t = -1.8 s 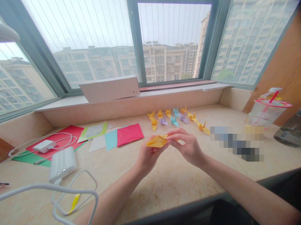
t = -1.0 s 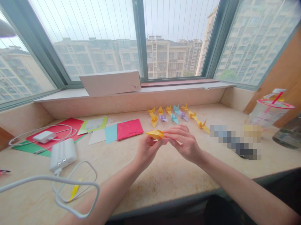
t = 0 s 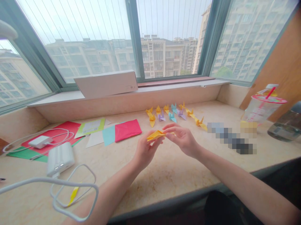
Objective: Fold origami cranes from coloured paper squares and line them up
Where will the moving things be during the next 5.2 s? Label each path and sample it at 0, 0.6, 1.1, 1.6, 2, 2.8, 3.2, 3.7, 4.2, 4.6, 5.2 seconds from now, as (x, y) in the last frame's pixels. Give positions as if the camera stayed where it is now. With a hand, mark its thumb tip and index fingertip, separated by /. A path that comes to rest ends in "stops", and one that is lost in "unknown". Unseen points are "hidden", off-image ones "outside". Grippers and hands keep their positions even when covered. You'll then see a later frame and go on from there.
yellow origami crane: (156, 136) (156, 136) (158, 136) (157, 133) (157, 133) (161, 132) (161, 134) (160, 133) (159, 130) stops
left hand: (163, 139)/(165, 137) (162, 139)/(163, 137) (163, 137)/(163, 137) (163, 136)/(163, 134) (163, 135)/(162, 134) (162, 134)/(163, 135) (162, 137)/(163, 136) (163, 138)/(163, 142) (164, 137)/(164, 143) (160, 133)/(160, 134) (162, 134)/(161, 133)

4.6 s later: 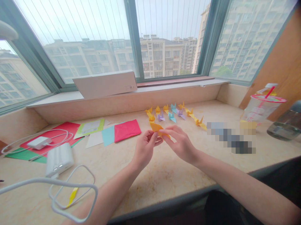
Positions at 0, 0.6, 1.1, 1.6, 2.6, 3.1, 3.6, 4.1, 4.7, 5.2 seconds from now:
yellow origami crane: (159, 129) (157, 129) (161, 132) (163, 136) (163, 135) (163, 134) (163, 135) (162, 134) (162, 135) (162, 132)
left hand: (159, 133)/(159, 134) (161, 134)/(161, 133) (163, 136)/(162, 136) (163, 135)/(163, 137) (164, 136)/(159, 129) (162, 135)/(162, 134) (160, 133)/(162, 135) (163, 136)/(161, 135) (162, 136)/(161, 134) (161, 139)/(163, 126)
right hand: (164, 137)/(159, 132) (163, 135)/(163, 135) (165, 133)/(162, 134) (164, 134)/(163, 131) (165, 133)/(165, 131) (166, 136)/(162, 134) (166, 137)/(163, 137) (167, 133)/(162, 128) (165, 135)/(161, 131) (163, 138)/(159, 127)

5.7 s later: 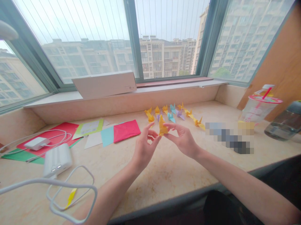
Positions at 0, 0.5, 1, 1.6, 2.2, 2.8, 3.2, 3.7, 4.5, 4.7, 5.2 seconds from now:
yellow origami crane: (162, 128) (165, 135) (164, 134) (160, 131) (162, 133) (157, 129) (156, 131) (156, 131) (158, 130) (157, 131) (161, 132)
left hand: (160, 136)/(156, 124) (164, 140)/(163, 132) (165, 141)/(162, 137) (164, 138)/(156, 134) (166, 139)/(166, 139) (161, 133)/(162, 133) (163, 135)/(163, 132) (162, 136)/(164, 136) (161, 136)/(163, 133) (161, 135)/(162, 134) (165, 138)/(161, 133)
right hand: (164, 134)/(163, 124) (166, 136)/(163, 134) (167, 138)/(162, 135) (165, 137)/(166, 129) (164, 136)/(163, 134) (163, 136)/(164, 133) (166, 135)/(165, 134) (163, 140)/(162, 136) (163, 136)/(159, 136) (164, 136)/(161, 134) (165, 134)/(163, 133)

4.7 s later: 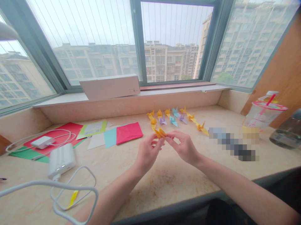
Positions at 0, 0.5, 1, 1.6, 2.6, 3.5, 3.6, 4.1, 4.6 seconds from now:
yellow origami crane: (160, 134) (164, 135) (163, 136) (166, 135) (165, 131) (166, 136) stops
left hand: (164, 139)/(165, 137) (168, 142)/(164, 136) (168, 142)/(163, 141) (163, 138)/(159, 137) (164, 138)/(165, 132) (165, 140)/(168, 141) (165, 140)/(167, 141) (164, 140)/(166, 142) (164, 141)/(166, 144)
right hand: (167, 139)/(164, 138) (168, 137)/(166, 136) (166, 143)/(165, 138) (165, 143)/(165, 138) (168, 139)/(170, 128) (168, 136)/(171, 136) stops

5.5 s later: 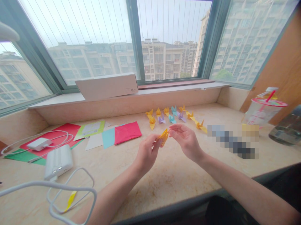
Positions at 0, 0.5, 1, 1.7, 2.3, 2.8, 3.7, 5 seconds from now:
right hand: (170, 132)/(169, 129) (170, 133)/(169, 132) (169, 133)/(168, 130) (169, 133)/(166, 133) (170, 133)/(168, 134) (171, 134)/(170, 136) (172, 133)/(171, 134) (164, 139)/(161, 134)

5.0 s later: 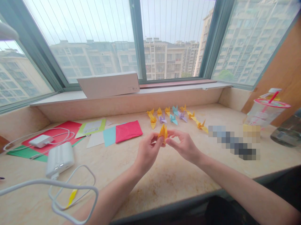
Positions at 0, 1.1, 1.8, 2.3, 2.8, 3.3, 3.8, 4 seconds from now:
right hand: (165, 139)/(163, 133) (169, 133)/(166, 131) (167, 137)/(166, 134) (168, 136)/(168, 130) (169, 135)/(168, 133) (170, 134)/(168, 133) (166, 137)/(163, 129) (165, 139)/(161, 137)

